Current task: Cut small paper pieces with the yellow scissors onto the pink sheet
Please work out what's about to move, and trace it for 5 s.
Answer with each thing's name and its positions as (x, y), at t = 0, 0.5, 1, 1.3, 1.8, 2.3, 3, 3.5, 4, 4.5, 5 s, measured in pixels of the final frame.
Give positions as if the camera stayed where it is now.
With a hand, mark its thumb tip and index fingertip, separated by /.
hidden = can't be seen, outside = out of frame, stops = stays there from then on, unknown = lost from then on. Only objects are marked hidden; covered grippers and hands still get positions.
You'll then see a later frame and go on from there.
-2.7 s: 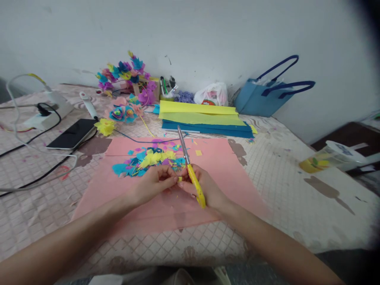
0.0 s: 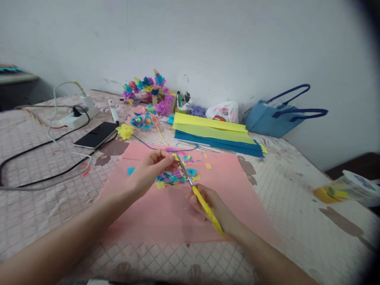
yellow-handled scissors: (196, 191) (195, 190) (210, 176) (207, 177) (206, 178) (204, 177) (217, 166) (221, 165) (215, 168) (209, 174) (208, 174)
small yellow paper piece: (176, 157) (175, 157) (191, 194) (191, 197) (191, 198) (192, 199) (201, 179) (204, 177) (199, 181) (192, 190) (193, 191)
left hand: (177, 157)/(172, 161) (176, 158)/(172, 161) (193, 195)/(187, 197) (193, 197)/(188, 198) (193, 198)/(189, 201) (194, 199)/(189, 201) (192, 196)/(180, 207) (192, 181)/(194, 183) (194, 185)/(192, 183) (194, 186)/(188, 191) (196, 187)/(190, 192)
right hand: (185, 200)/(194, 201) (185, 200)/(194, 203) (194, 191)/(201, 187) (192, 193)/(200, 190) (193, 195)/(199, 190) (193, 196)/(198, 190) (203, 178)/(208, 176) (207, 177)/(211, 175) (202, 181)/(207, 178) (196, 187)/(200, 185) (195, 191)/(200, 187)

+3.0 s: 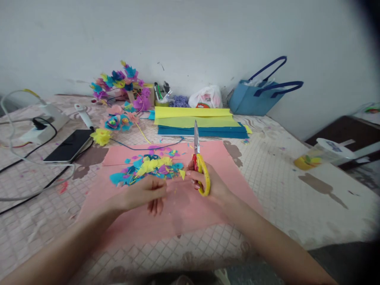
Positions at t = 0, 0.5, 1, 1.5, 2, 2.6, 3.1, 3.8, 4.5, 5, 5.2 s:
yellow-handled scissors: (198, 158) (202, 156) (197, 160) (191, 167) (189, 168) (190, 168) (189, 167) (189, 168) (193, 165) (199, 153) (199, 156)
small yellow paper piece: (183, 174) (186, 171) (182, 176) (176, 186) (176, 188) (177, 187) (176, 187) (177, 188) (175, 185) (182, 172) (184, 182)
left hand: (176, 192)/(166, 205) (174, 177)/(178, 178) (177, 181)/(176, 179) (178, 182)/(173, 188) (179, 182)/(174, 188) (179, 183)/(174, 189) (178, 183)/(173, 188) (178, 184)/(174, 188) (177, 182)/(173, 186) (184, 169)/(180, 173) (186, 177)/(181, 183)
right hand: (185, 173)/(191, 169) (189, 171)/(194, 168) (185, 175)/(190, 171) (179, 182)/(185, 179) (178, 188)/(184, 182) (178, 187)/(183, 181) (179, 187)/(183, 182) (179, 188)/(183, 181) (180, 184)/(185, 177) (186, 162)/(189, 164) (187, 166)/(190, 168)

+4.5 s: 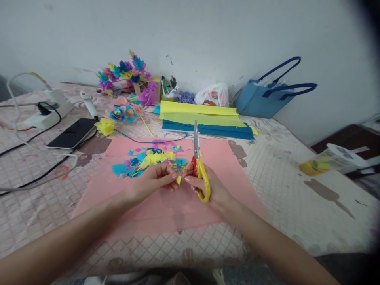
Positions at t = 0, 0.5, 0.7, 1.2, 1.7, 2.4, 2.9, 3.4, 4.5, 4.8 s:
yellow-handled scissors: (198, 161) (205, 149) (205, 152) (198, 158) (196, 158) (195, 158) (198, 156) (195, 158) (199, 157) (200, 156)
small yellow paper piece: (179, 180) (187, 167) (188, 177) (185, 189) (185, 189) (185, 189) (185, 189) (185, 189) (186, 191) (186, 180)
left hand: (181, 176)/(176, 181) (189, 164)/(184, 168) (190, 173)/(184, 179) (183, 171)/(186, 170) (180, 171)/(187, 171) (181, 170)/(187, 171) (178, 170)/(181, 174) (183, 172)/(189, 173) (182, 187)/(187, 191) (185, 181)/(185, 185)
right hand: (184, 179)/(189, 173) (191, 157)/(193, 159) (192, 162)/(194, 164) (187, 169)/(190, 170) (186, 170)/(188, 170) (186, 170)/(189, 172) (188, 166)/(193, 170) (185, 170)/(190, 172) (189, 168)/(194, 169) (191, 166)/(195, 169)

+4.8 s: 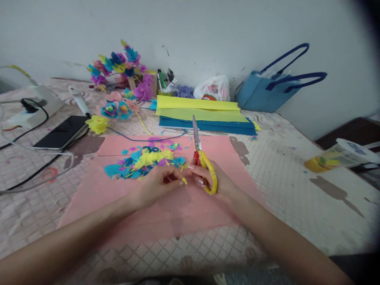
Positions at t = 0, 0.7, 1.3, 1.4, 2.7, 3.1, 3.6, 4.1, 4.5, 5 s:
yellow-handled scissors: (199, 154) (195, 158) (195, 159) (196, 158) (195, 158) (195, 159) (190, 163) (194, 159) (192, 162) (192, 161)
left hand: (183, 182)/(183, 186) (186, 184)/(177, 177) (186, 186)/(178, 179) (185, 184)/(177, 178) (183, 179)/(182, 179) (183, 174)/(181, 178) (182, 173)/(179, 176) (176, 174)/(182, 172) (178, 178)/(185, 181) (183, 179)/(182, 179)
right hand: (189, 166)/(194, 168) (184, 179)/(189, 172) (184, 174)/(190, 172) (185, 172)/(191, 172) (185, 178)/(190, 171) (184, 176)/(190, 170) (181, 184)/(185, 170) (188, 179)/(190, 170) (187, 183)/(188, 172) (187, 183)/(188, 172)

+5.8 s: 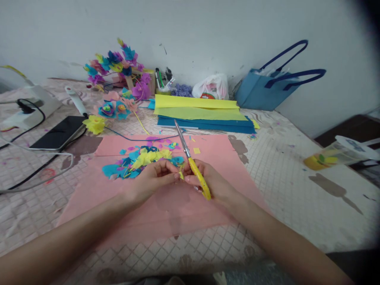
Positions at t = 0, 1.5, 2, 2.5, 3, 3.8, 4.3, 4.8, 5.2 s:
left hand: (182, 176)/(177, 177) (183, 179)/(182, 174) (183, 179)/(182, 173) (180, 173)/(179, 171) (184, 179)/(178, 185) (185, 181)/(181, 188) (186, 192)/(181, 189) (183, 178)/(178, 184) (183, 178)/(177, 185)
right hand: (183, 181)/(186, 172) (182, 180)/(186, 168) (181, 178)/(186, 170) (183, 176)/(189, 168) (182, 179)/(188, 170) (182, 178)/(188, 171) (183, 176)/(189, 170) (182, 171)/(189, 171) (181, 180)/(188, 172)

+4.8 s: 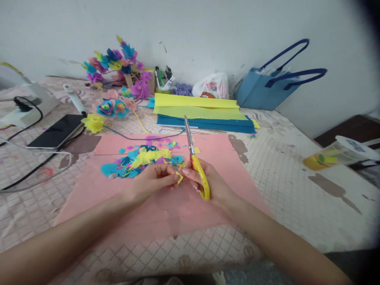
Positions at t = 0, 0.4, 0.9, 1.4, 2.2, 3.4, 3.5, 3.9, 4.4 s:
yellow-handled scissors: (194, 158) (191, 160) (191, 160) (190, 161) (192, 160) (188, 173) (187, 176) (186, 179) (185, 179)
small yellow paper piece: (179, 177) (179, 180) (180, 183) (178, 182) (179, 180) (163, 158) (160, 155) (156, 154) (156, 154)
left hand: (183, 177)/(178, 184) (183, 177)/(177, 185) (183, 179)/(181, 179) (181, 170)/(177, 183) (182, 195)/(178, 189) (165, 161)/(159, 162) (162, 158)/(156, 160) (159, 156)/(155, 157) (159, 155)/(154, 157)
right hand: (181, 171)/(188, 171) (180, 179)/(188, 171) (180, 179)/(186, 172) (178, 184)/(185, 172) (180, 177)/(188, 172) (177, 184)/(189, 184) (177, 185)/(189, 186) (178, 189)/(188, 189) (177, 189)/(189, 189)

